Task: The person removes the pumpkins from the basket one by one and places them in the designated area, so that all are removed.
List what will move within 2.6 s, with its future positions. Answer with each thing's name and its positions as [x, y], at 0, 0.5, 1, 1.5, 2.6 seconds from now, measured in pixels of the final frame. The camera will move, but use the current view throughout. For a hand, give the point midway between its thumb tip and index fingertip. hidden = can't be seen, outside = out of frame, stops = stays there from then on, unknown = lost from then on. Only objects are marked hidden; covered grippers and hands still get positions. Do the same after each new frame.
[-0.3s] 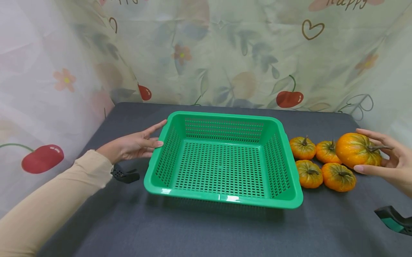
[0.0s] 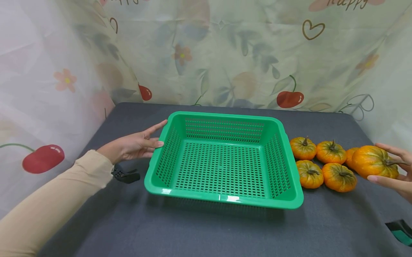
small orange pumpkin: [375, 163] [379, 177] [376, 181] [374, 183] [373, 184]
right hand: [366, 155] [372, 166] [371, 173] [367, 174] [365, 174]

